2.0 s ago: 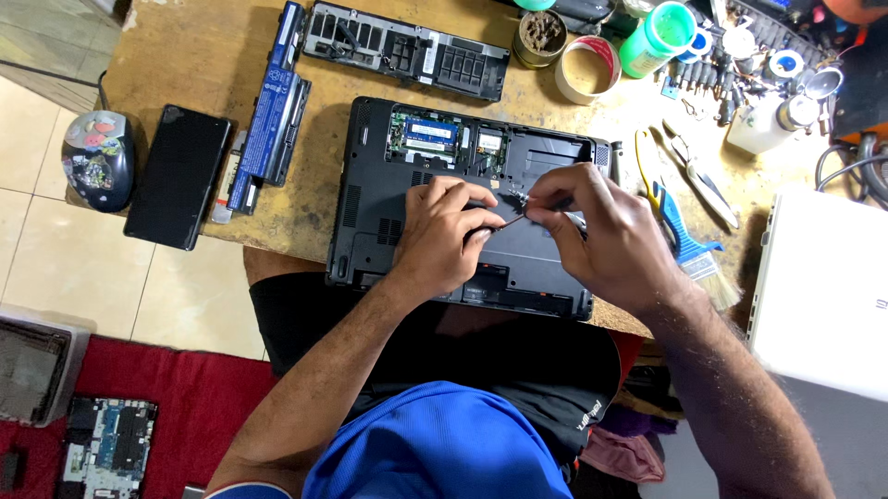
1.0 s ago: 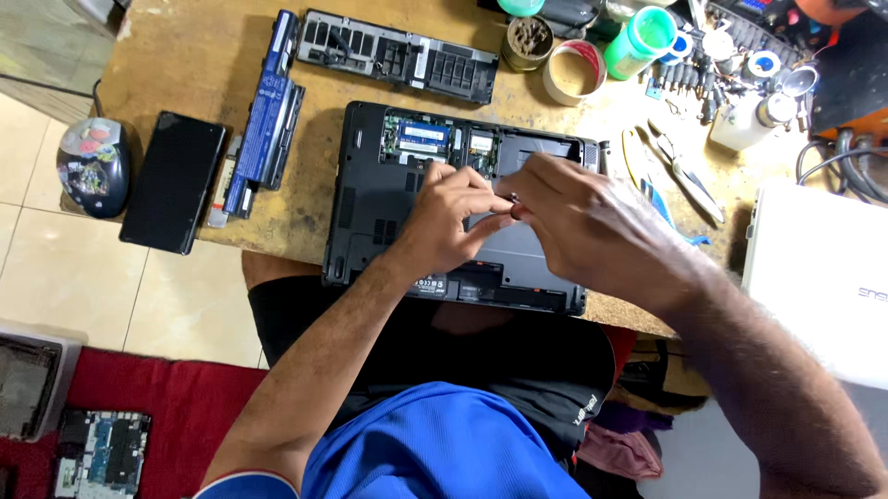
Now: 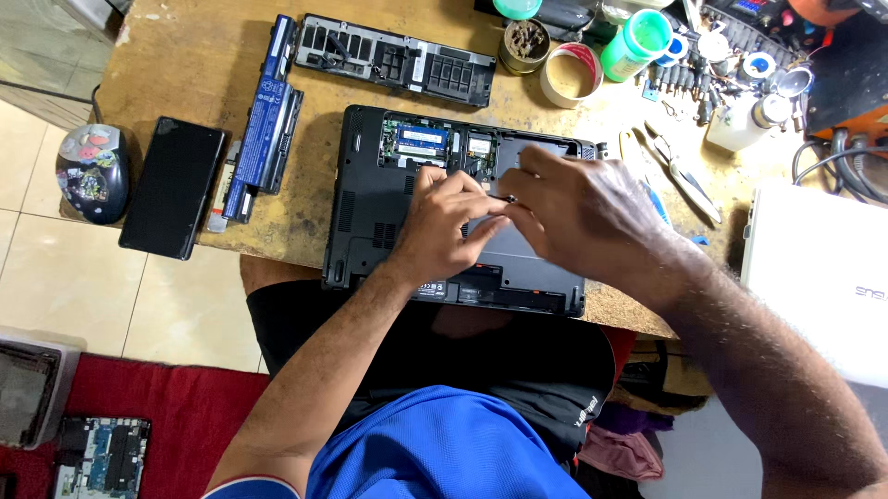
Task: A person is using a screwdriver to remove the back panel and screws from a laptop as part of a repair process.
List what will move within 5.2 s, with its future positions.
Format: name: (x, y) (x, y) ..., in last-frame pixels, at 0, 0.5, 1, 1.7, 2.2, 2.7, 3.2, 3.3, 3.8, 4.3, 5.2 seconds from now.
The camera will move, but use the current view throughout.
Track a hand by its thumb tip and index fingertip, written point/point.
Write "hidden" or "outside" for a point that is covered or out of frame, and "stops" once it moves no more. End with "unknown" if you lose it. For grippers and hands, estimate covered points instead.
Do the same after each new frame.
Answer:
black laptop back panel: (395, 61) (395, 61) (395, 61) (395, 61) (407, 65) (408, 72) (425, 60) (425, 59) (440, 44) (444, 33) (324, 130)
red-handled screwdriver: (511, 202) (505, 204) (504, 206) (641, 236) (635, 246) (629, 256) stops
left hand: (509, 224)/(502, 216) (510, 225)/(502, 208) (515, 232)/(505, 202) (379, 148)/(378, 132) (345, 59)/(355, 42) (367, 107)/(378, 14) (375, 55)/(393, 2) (376, 50)/outside (376, 20)/(391, 16) (371, 42)/(366, 37) (283, 128)/(261, 97)
right hand: (507, 213)/(507, 196) (508, 213)/(492, 182) (513, 216)/(499, 197) (639, 247)/(649, 245) (558, 233)/(572, 209) (539, 232)/(547, 206) (538, 232)/(546, 205) (538, 232)/(546, 205) (546, 223)/(547, 206) (561, 208)/(571, 190) (562, 204)/(573, 188)

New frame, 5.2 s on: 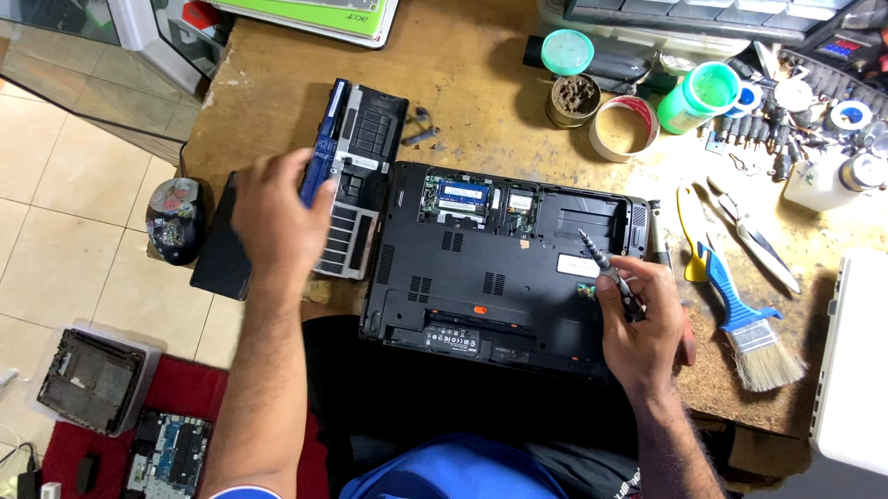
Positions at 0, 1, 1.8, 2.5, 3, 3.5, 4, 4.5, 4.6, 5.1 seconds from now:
silver precision screwdriver: (609, 273) (605, 275) (574, 243) (547, 239) (537, 220) (539, 215) (532, 217) stops
small black plastic piece: (419, 136) (427, 110) (554, 210) hidden hidden hidden hidden hidden hidden hidden
left hand: (333, 185)/(315, 158) (423, 122)/(417, 110) (542, 207)/(543, 205) (530, 226)/(538, 219) (528, 222)/(518, 221) (528, 219)/(519, 218) (523, 218)/(509, 219) (521, 211)/(511, 215) (521, 216)/(510, 217) (525, 219)/(510, 215)
right hand: (606, 270)/(617, 254) (602, 279)/(609, 264) (576, 214)/(574, 213) (571, 230)/(566, 210) (573, 232)/(570, 205) stops

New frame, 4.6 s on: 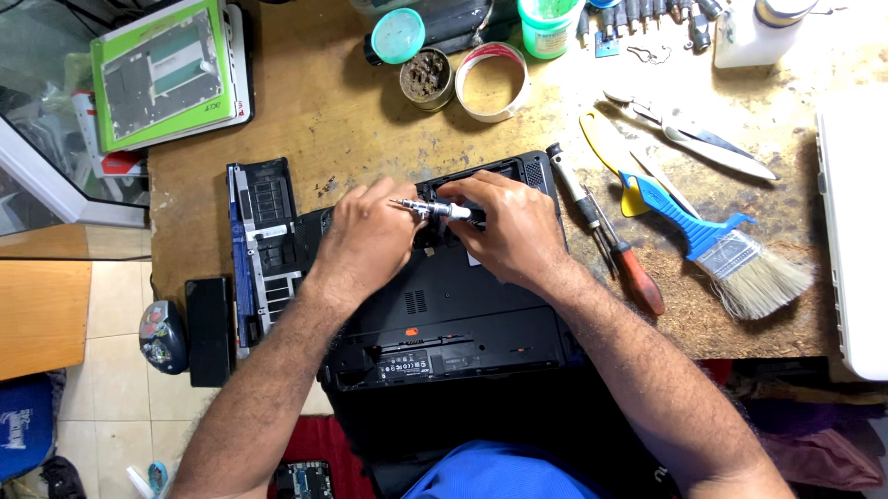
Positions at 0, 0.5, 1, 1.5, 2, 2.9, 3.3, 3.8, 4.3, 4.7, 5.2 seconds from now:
silver precision screwdriver: (441, 209) (436, 209) (438, 209) (446, 209) (466, 200) (483, 224) (510, 237) (527, 240) (447, 262) (392, 282) (253, 200)
left hand: (417, 217)/(406, 223) (416, 221)/(404, 222) (417, 226)/(403, 224) (412, 223)/(408, 220) (309, 196)/(313, 191) (413, 233)/(411, 247) (440, 229)/(441, 222) (446, 228)/(445, 220) (389, 271)/(396, 263) (343, 306)/(351, 288) (308, 242)/(294, 232)
right hand: (451, 219)/(443, 192) (452, 220)/(444, 194) (452, 219)/(444, 197) (451, 215)/(445, 197) (458, 201)/(446, 190) (500, 245)/(512, 223) (538, 256)/(563, 248) (550, 247)/(579, 236) (467, 255)/(497, 254) (404, 283)/(396, 296) (262, 204)/(257, 194)

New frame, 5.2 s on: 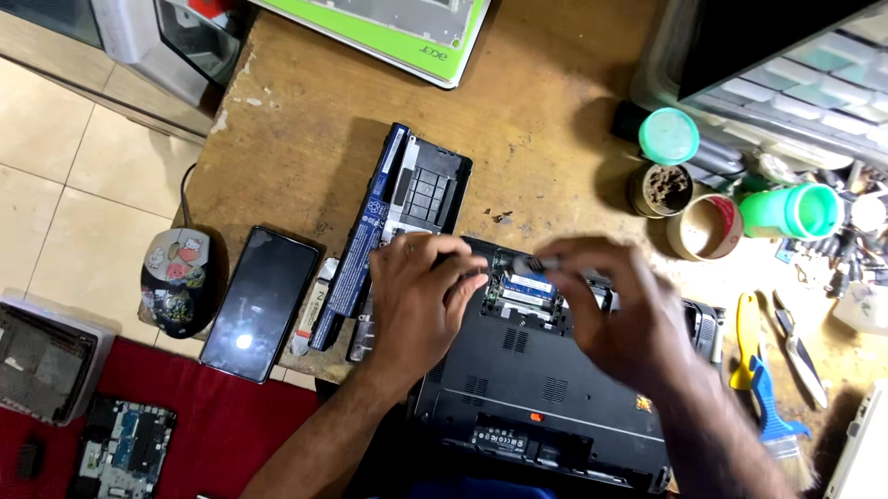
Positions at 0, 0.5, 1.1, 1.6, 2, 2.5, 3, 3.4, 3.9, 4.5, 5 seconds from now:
black laptop back panel: (416, 222) (416, 222) (416, 222) (416, 222) (416, 222) (416, 222) (416, 222) (413, 255) (419, 246) (418, 261) (456, 255)
silver precision screwdriver: (548, 263) (486, 260) (468, 231) hidden hidden hidden hidden hidden hidden hidden (752, 302)
left hand: (489, 285)/(483, 269) (480, 267)/(467, 248) (490, 245)/(473, 240) (500, 299)/(476, 224) (483, 303)/(438, 230) (485, 305)/(453, 244) (488, 306)/(456, 250) (410, 297)/(377, 256) (418, 314)/(394, 259) (406, 360)/(374, 299) (401, 356)/(401, 319)
right hand: (559, 276)/(570, 267) (486, 248)/(483, 244) (483, 249)/(469, 222) (470, 244)/(458, 207) (479, 241)/(463, 206) (476, 248)/(457, 208) (470, 246)/(451, 197) (485, 250)/(456, 205) (489, 265)/(458, 205) (491, 261)/(466, 206) (773, 268)/(728, 270)

